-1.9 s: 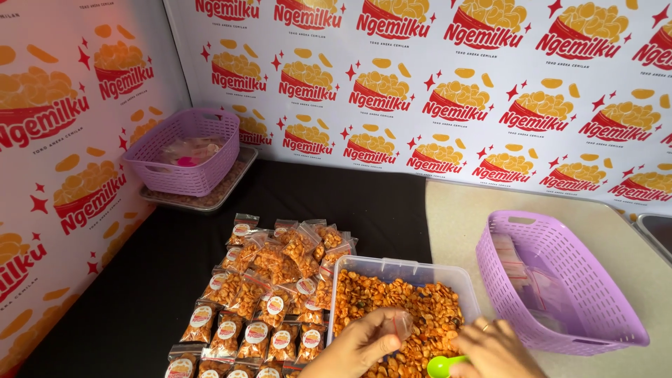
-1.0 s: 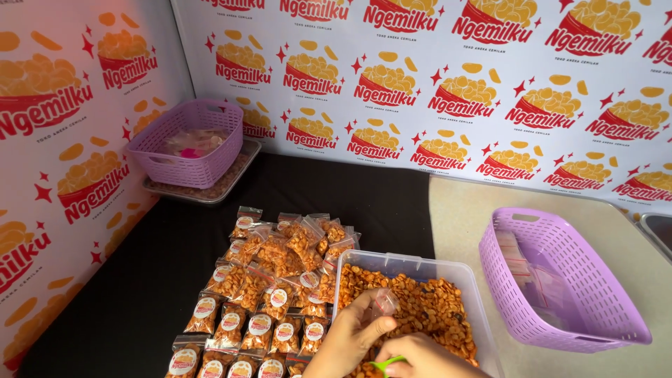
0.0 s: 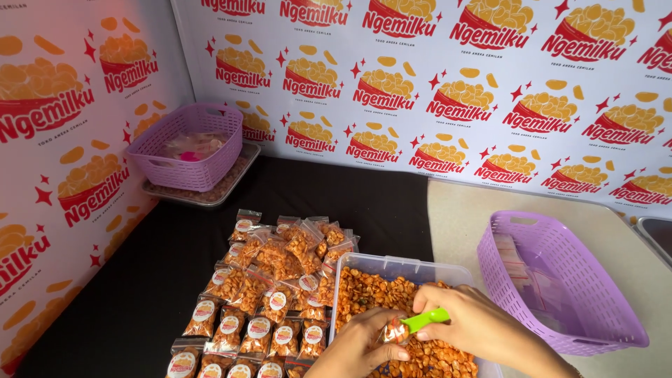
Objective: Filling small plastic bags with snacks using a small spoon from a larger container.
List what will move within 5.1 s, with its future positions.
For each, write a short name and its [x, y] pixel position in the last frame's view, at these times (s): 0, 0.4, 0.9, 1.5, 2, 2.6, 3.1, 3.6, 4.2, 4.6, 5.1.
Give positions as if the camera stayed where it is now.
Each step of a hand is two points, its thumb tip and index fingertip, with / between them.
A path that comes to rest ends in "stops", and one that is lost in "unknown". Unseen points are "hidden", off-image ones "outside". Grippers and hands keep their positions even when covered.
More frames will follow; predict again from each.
green plastic spoon: [422, 320] [393, 312] [387, 348] [374, 375] [417, 337] [404, 308] [436, 313] [374, 373] [386, 357] [428, 317] [416, 299]
small clear zip bag: [394, 332] [386, 321] [376, 304] [377, 303] [378, 309] [381, 315] [368, 299] [374, 304] [375, 304] [380, 306] [387, 314]
left hand: [409, 355]/[403, 321] [396, 327]/[395, 307] [385, 313]/[384, 296] [388, 315]/[383, 297] [389, 319]/[385, 297] [395, 328]/[395, 308] [377, 307]/[380, 292] [383, 311]/[382, 296] [385, 314]/[383, 297] [389, 318]/[386, 297] [400, 330]/[394, 307]
right hand: [426, 335]/[423, 316] [428, 316]/[408, 310] [401, 345]/[392, 344] [384, 368]/[376, 377] [438, 329]/[425, 330] [411, 311]/[404, 300] [455, 307]/[447, 303] [383, 365]/[379, 369] [402, 345]/[397, 346] [447, 307]/[437, 309] [434, 293]/[427, 287]

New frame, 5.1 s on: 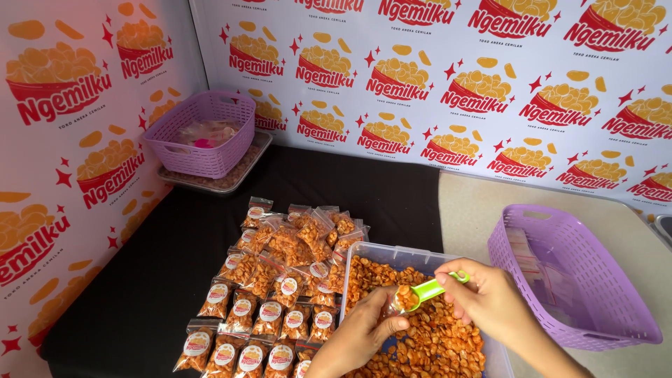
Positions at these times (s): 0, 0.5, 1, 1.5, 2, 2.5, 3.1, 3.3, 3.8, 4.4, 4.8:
green plastic spoon: [425, 291] [414, 286] [409, 297] [392, 325] [383, 341] [426, 315] [423, 286] [415, 291] [403, 304] [427, 310] [425, 310]
small clear zip bag: [397, 305] [394, 305] [390, 311] [378, 289] [380, 284] [386, 292] [395, 301] [392, 303] [391, 318] stops
left hand: [409, 321]/[403, 298] [402, 316]/[401, 299] [400, 312]/[404, 294] [386, 297]/[386, 277] [387, 299]/[375, 269] [393, 304]/[390, 279] [403, 317]/[400, 289] [403, 317]/[400, 290] [409, 334]/[404, 291] [412, 340]/[409, 307] [410, 333]/[412, 316]
right hand: [444, 285]/[437, 279] [455, 302]/[440, 289] [440, 308]/[427, 301] [401, 324]/[395, 324] [391, 333]/[386, 339] [447, 302]/[438, 305] [441, 284]/[434, 274] [435, 294]/[428, 279] [439, 309]/[424, 299] [450, 312]/[433, 302] [449, 318]/[430, 308]

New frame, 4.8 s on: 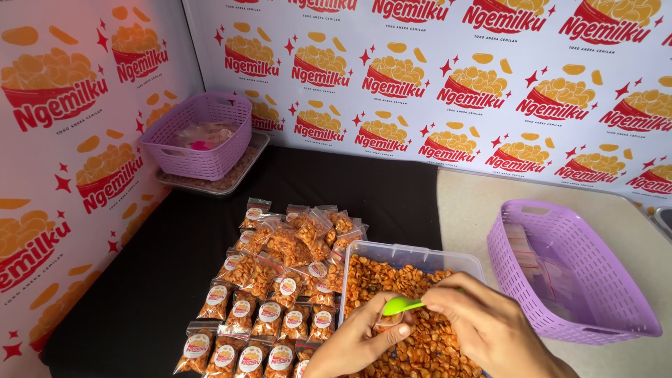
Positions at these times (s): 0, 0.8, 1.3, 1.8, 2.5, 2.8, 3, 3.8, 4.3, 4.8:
green plastic spoon: [403, 305] [480, 346] [467, 351] [480, 344] stops
small clear zip bag: [390, 320] [382, 319] [386, 320] [405, 329] [415, 334] [416, 337] [418, 336] [416, 344] stops
left hand: [408, 330]/[409, 314] [386, 303]/[406, 305] [400, 310]/[416, 311] [418, 345]/[416, 302] [419, 338]/[421, 321] [416, 339]/[420, 325] [416, 334]/[416, 328] [416, 341]/[414, 339] stops
right hand: [446, 314]/[427, 305] [493, 348]/[489, 335] [491, 345]/[496, 324] [422, 344]/[419, 327] [435, 341]/[433, 331] [422, 342]/[424, 332] [432, 338]/[433, 332] [424, 345]/[426, 340] [425, 346]/[427, 342] [429, 346]/[434, 343]

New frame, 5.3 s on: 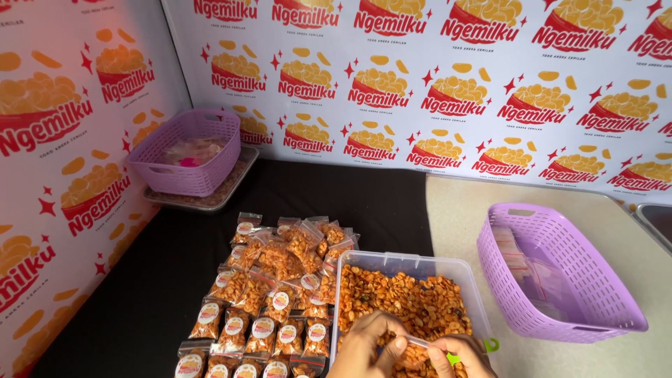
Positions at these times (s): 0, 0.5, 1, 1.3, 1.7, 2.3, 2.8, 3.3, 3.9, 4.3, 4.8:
green plastic spoon: [467, 353] [467, 353] [467, 353] [467, 353] [467, 353] [467, 353] [467, 353] [467, 353] [467, 353] [467, 353] [429, 311]
small clear zip bag: [416, 352] [367, 307] [300, 241] [306, 242] [320, 241] [306, 242] stops
small clear zip bag: hidden hidden hidden hidden hidden [455, 317] [429, 320] [421, 322] [428, 337] [418, 303] [361, 258]
left hand: [407, 345]/[402, 344] [349, 289]/[355, 291] [285, 219]/[281, 215] [298, 223]/[290, 220] [329, 225]/[323, 213] [443, 316]/[445, 322] [426, 320]/[420, 321] [422, 317]/[412, 321] [433, 351]/[438, 335] [423, 313]/[427, 301] [366, 269]/[369, 249]
right hand: [430, 354]/[435, 351] [460, 355]/[463, 339] [534, 318]/[522, 312] [534, 306]/[527, 313] [548, 311]/[531, 311] [469, 325]/[463, 313] [430, 322]/[433, 306] [435, 322]/[438, 322] [436, 344]/[438, 343] [455, 348]/[454, 324] [447, 324]/[434, 317]

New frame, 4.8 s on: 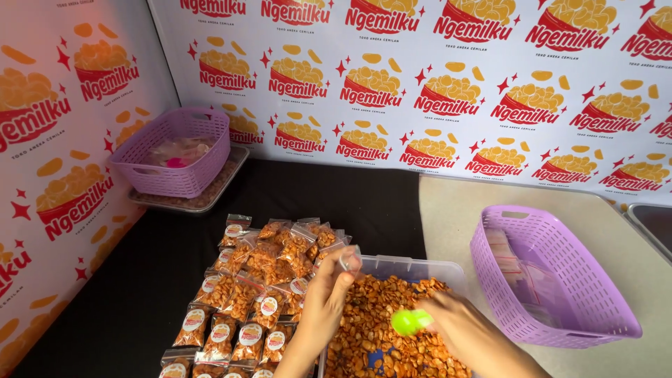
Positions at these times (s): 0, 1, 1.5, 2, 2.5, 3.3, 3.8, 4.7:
green plastic spoon: [414, 320] [382, 287] [398, 317] [449, 318] [440, 369] [414, 316] [441, 326] [411, 361]
small clear zip bag: [348, 261] [391, 336] [388, 332] [387, 331] [387, 335] [394, 339] [387, 334] [385, 331]
left hand: [352, 273]/[356, 251] [398, 349]/[377, 321] [397, 345]/[375, 314] [395, 346]/[373, 311] [391, 348]/[379, 318] [404, 353]/[387, 317] [396, 345]/[377, 317] [386, 345]/[372, 313]
right hand: [437, 324]/[424, 317] [393, 291]/[385, 286] [416, 318]/[402, 310] [475, 304]/[449, 311] [450, 362]/[445, 365] [431, 311]/[423, 307] [477, 321]/[451, 315] [419, 361]/[416, 360]

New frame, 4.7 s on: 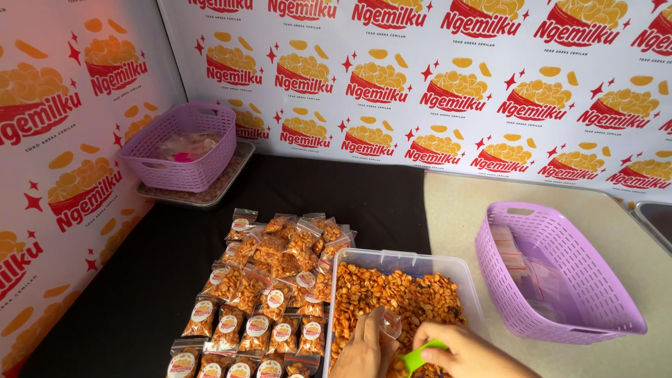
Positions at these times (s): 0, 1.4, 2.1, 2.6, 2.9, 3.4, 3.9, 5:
green plastic spoon: [418, 357] [411, 305] [394, 364] [407, 345] [424, 301] [387, 308] [380, 352] [378, 314]
small clear zip bag: [390, 328] [378, 327] [372, 318] [369, 318] [374, 322] [369, 324] [357, 316] [368, 327]
left hand: [391, 341]/[377, 310] [392, 337]/[375, 308] [387, 329]/[362, 294] [389, 333]/[367, 301] [394, 338]/[370, 306] [388, 335]/[368, 303] [369, 325]/[353, 293] [381, 337]/[369, 302]
right hand: [424, 357]/[421, 356] [444, 314]/[434, 309] [392, 358]/[396, 364] [422, 329]/[417, 334] [445, 293]/[434, 294] [427, 323]/[415, 307] [391, 346]/[384, 349] [411, 314]/[395, 304]

